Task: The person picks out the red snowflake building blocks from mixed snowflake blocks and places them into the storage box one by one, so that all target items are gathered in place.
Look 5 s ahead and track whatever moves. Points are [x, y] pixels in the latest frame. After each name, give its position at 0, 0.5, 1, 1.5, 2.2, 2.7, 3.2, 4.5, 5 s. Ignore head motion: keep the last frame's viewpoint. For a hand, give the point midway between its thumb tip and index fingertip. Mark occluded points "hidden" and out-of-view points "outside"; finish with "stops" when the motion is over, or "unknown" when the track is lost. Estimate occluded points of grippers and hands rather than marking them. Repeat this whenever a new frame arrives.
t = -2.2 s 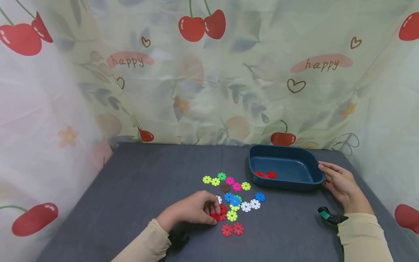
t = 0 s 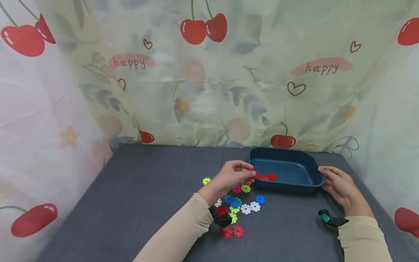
red snowflake block: [252, 172] [267, 171] [283, 169] stops
red snowflake block: [221, 211] [221, 211] [221, 211] [221, 211] [221, 211] [221, 211] [223, 211] [226, 207] [237, 192]
left hand: [253, 170] [253, 166] [246, 166] [232, 183] [225, 202] [225, 205] [225, 204] [226, 204] [238, 191]

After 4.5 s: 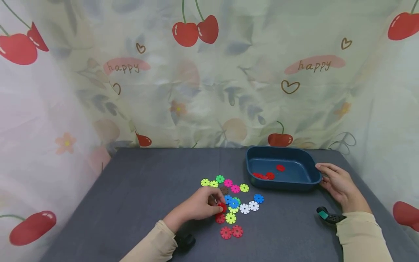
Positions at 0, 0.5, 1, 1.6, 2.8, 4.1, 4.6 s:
red snowflake block: [223, 207] [234, 192] [244, 179] [252, 172] hidden hidden hidden
left hand: [224, 204] [235, 191] [245, 176] [250, 166] [244, 172] [223, 205] [225, 212]

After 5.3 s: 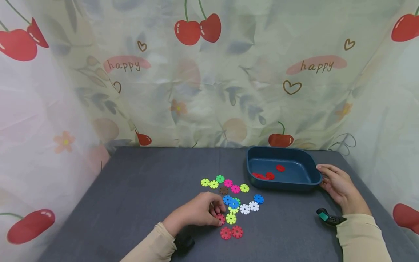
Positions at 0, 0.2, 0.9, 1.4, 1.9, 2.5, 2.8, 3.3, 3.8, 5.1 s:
red snowflake block: [221, 219] [221, 219] [221, 216] [225, 198] [239, 180] [252, 172] [255, 173] [262, 176] stops
left hand: [223, 216] [222, 216] [223, 213] [228, 192] [238, 175] [250, 167] [250, 168] [247, 168] [242, 182] [226, 226]

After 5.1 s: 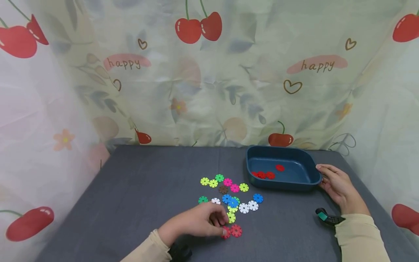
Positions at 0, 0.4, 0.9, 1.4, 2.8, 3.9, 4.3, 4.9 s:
red snowflake block: [227, 232] [227, 232] [226, 232] [224, 233] [242, 185] [252, 174] stops
left hand: [226, 226] [227, 229] [226, 230] [226, 230] [243, 182] [249, 169] [246, 171] [252, 210]

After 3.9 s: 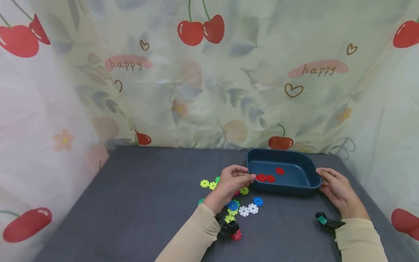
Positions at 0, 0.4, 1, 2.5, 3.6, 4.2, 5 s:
red snowflake block: [236, 235] [236, 235] [236, 235] [236, 235] [238, 233] [246, 195] hidden
left hand: [249, 172] [246, 173] [252, 213] [245, 231] [241, 233] [250, 197] [254, 172]

